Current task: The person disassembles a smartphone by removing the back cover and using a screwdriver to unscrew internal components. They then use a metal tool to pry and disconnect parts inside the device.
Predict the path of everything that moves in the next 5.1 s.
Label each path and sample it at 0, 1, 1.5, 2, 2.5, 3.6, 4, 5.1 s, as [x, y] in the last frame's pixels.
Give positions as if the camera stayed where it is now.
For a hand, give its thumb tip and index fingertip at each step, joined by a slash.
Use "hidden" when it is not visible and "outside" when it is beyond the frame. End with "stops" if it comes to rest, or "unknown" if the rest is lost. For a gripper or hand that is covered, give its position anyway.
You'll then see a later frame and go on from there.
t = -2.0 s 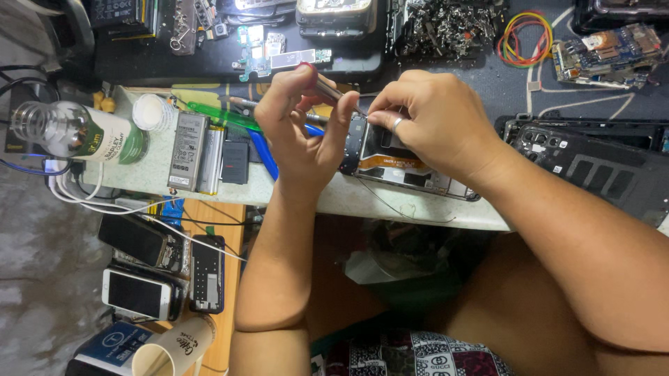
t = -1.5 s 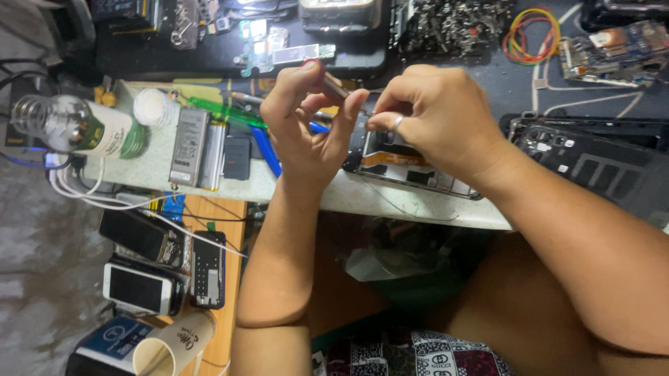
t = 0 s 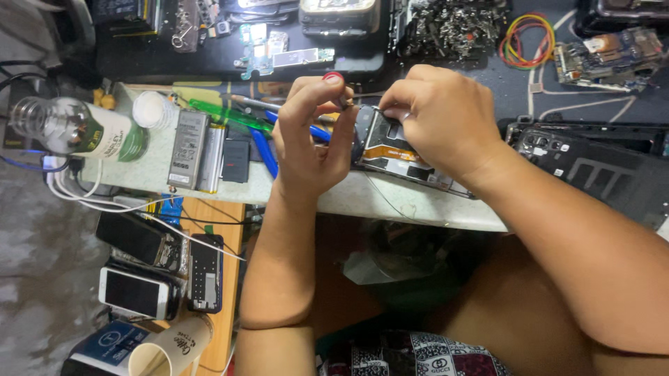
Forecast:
precision screwdriver with red cap: [344, 99] [333, 96] [335, 95] [336, 99] [335, 101] [320, 99] [327, 102] [341, 106]
left hand: [355, 104]/[328, 78] [348, 100]/[317, 69] [350, 101]/[321, 75] [348, 100]/[320, 73] [346, 101]/[320, 78] [340, 103]/[279, 79] [347, 106]/[293, 80] [358, 108]/[323, 86]
right hand: [391, 108]/[387, 110] [389, 109]/[386, 111] [380, 123]/[381, 110] [377, 132]/[371, 119] [379, 129]/[372, 119] [373, 127]/[382, 122] [368, 115]/[375, 116] [385, 122]/[376, 119]

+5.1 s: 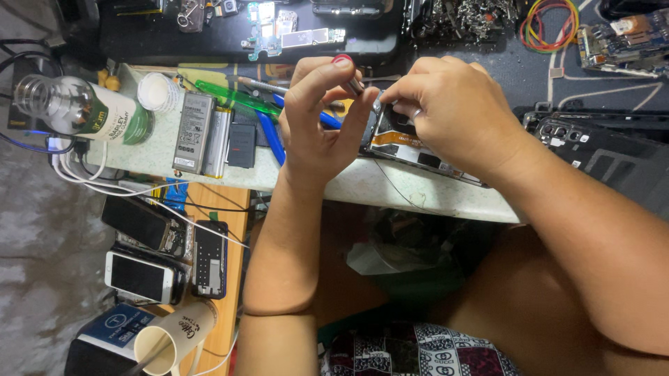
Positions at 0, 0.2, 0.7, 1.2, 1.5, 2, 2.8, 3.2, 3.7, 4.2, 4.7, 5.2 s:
precision screwdriver with red cap: [356, 86] [364, 83] [370, 78] [373, 84] [373, 85] [372, 84] [371, 84] [355, 82] [346, 80] [337, 81] [344, 84] [350, 78]
opened phone frame with orange flex cable: [425, 139] [429, 136] [434, 136] [437, 139] [438, 138] [440, 138] [437, 138] [430, 140] [429, 138] [427, 134] [427, 129] [431, 126]
left hand: [373, 89]/[339, 63] [374, 92]/[344, 61] [384, 92]/[351, 54] [380, 88]/[360, 57] [382, 91]/[357, 60] [379, 90]/[358, 59] [379, 90]/[355, 59] [370, 87]/[330, 55] [365, 88]/[310, 57] [357, 81]/[309, 51] [362, 83]/[326, 56] [366, 79]/[334, 54]
right hand: [399, 106]/[389, 103] [408, 107]/[389, 102] [405, 104]/[390, 100] [408, 107]/[393, 102] [403, 108]/[394, 103] [403, 107]/[394, 104] [405, 107]/[393, 103] [401, 104]/[390, 98] [388, 113]/[394, 104] [380, 122]/[385, 87] [384, 158]/[379, 81] [383, 157]/[380, 80]

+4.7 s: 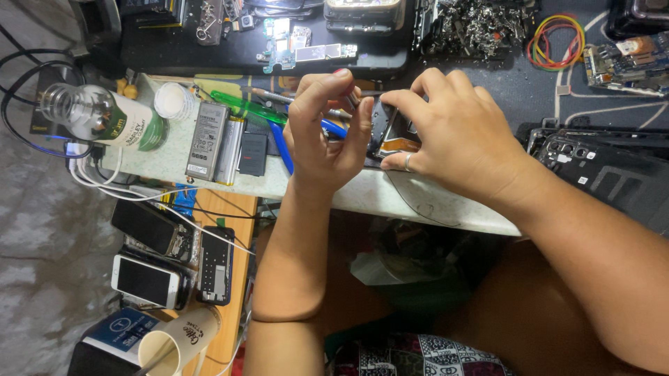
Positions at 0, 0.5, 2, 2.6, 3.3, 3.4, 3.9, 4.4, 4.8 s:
left hand: [371, 98]/[337, 74] [375, 95]/[345, 72] [361, 99]/[339, 79] [365, 101]/[344, 78] [361, 97]/[330, 74] [354, 97]/[317, 74] [344, 100]/[296, 80] [352, 99]/[309, 77] [362, 103]/[332, 77]
right hand: [390, 170]/[387, 96] [389, 169]/[388, 96] [384, 169]/[388, 97] [386, 167]/[387, 96] [388, 146]/[384, 98] [388, 146]/[384, 98] [385, 130]/[391, 122] [383, 112]/[383, 108] [391, 161]/[384, 105]

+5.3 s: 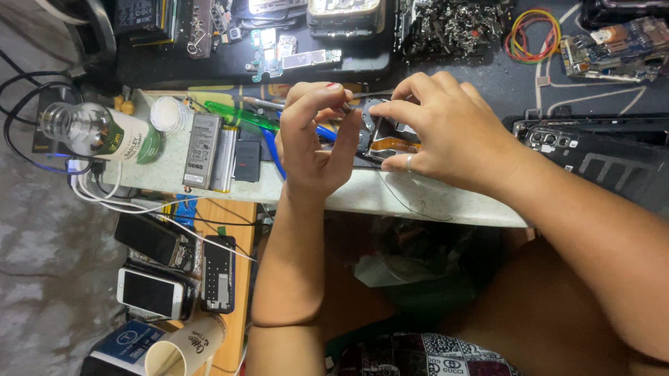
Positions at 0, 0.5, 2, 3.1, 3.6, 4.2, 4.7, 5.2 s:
precision screwdriver with red cap: [348, 107] [364, 108] [364, 107] [346, 108] [339, 113] [344, 114] stops
opened phone frame with orange flex cable: [421, 141] [424, 142] [429, 143] [424, 142] [422, 148] [437, 152] stops
purple phone back cover with black inner side: [602, 170] [602, 170] [602, 170] [605, 177] [594, 184] [601, 209] [603, 208] [597, 183]
black phone chassis: [593, 134] [593, 134] [593, 134] [593, 134] [593, 134] [593, 134] [593, 134] [625, 178]
left hand: [360, 110]/[330, 88] [372, 115]/[349, 86] [374, 112]/[350, 86] [361, 115]/[317, 88] [351, 118]/[301, 90] [361, 119]/[312, 97] stops
right hand: [388, 169]/[376, 111] [389, 166]/[378, 114] [388, 167]/[378, 111] [385, 157]/[379, 118] [388, 133]/[388, 126] [586, 230]/[599, 168] [586, 244]/[580, 190] [590, 222]/[568, 165]

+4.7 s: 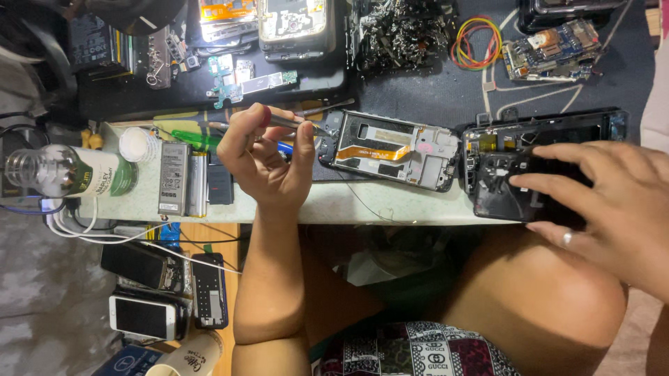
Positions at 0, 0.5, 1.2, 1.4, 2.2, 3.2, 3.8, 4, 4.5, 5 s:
precision screwdriver with red cap: [291, 123] [290, 122] [295, 122] [295, 122] [289, 124] [288, 124] [286, 125] [285, 124] [285, 122] [278, 129]
purple phone back cover with black inner side: [554, 186] [547, 163] [564, 153] [561, 167] [565, 156] [570, 148] [552, 155] [550, 156] [554, 150] [541, 149]
black phone chassis: [545, 141] [544, 161] [558, 161] [556, 171] [546, 163] [546, 163] [546, 163] [546, 163] [546, 163] hidden
left hand: [308, 128]/[253, 113] [307, 128]/[253, 112] [309, 123]/[256, 109] [309, 123]/[256, 109] [306, 126]/[253, 111] [304, 127]/[250, 113] [301, 126]/[247, 111] [301, 126]/[247, 112] [301, 124]/[246, 110] [291, 125]/[242, 112]
right hand: [533, 223]/[520, 173] [536, 201]/[508, 151] [549, 194]/[537, 135] [545, 206]/[525, 148] [547, 199]/[532, 137] [570, 168]/[560, 152] [536, 137]/[529, 119] [519, 151]/[521, 121] [519, 197]/[516, 132] [399, 180]/[391, 156]

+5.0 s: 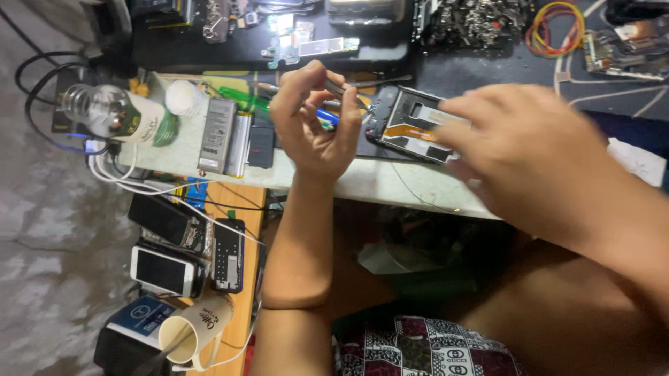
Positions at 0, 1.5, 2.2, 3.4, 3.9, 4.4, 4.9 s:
precision screwdriver with red cap: [341, 92] [347, 95] [357, 93] [350, 91] [351, 90] stops
left hand: [352, 90]/[309, 67] [359, 91]/[331, 72] [361, 94]/[342, 62] [359, 89]/[336, 67] [357, 88]/[340, 68] [361, 92]/[341, 69] [366, 92]/[343, 67]
right hand: [457, 165]/[454, 137] [403, 162]/[383, 115] [402, 161]/[382, 114] [402, 161]/[392, 114] stops

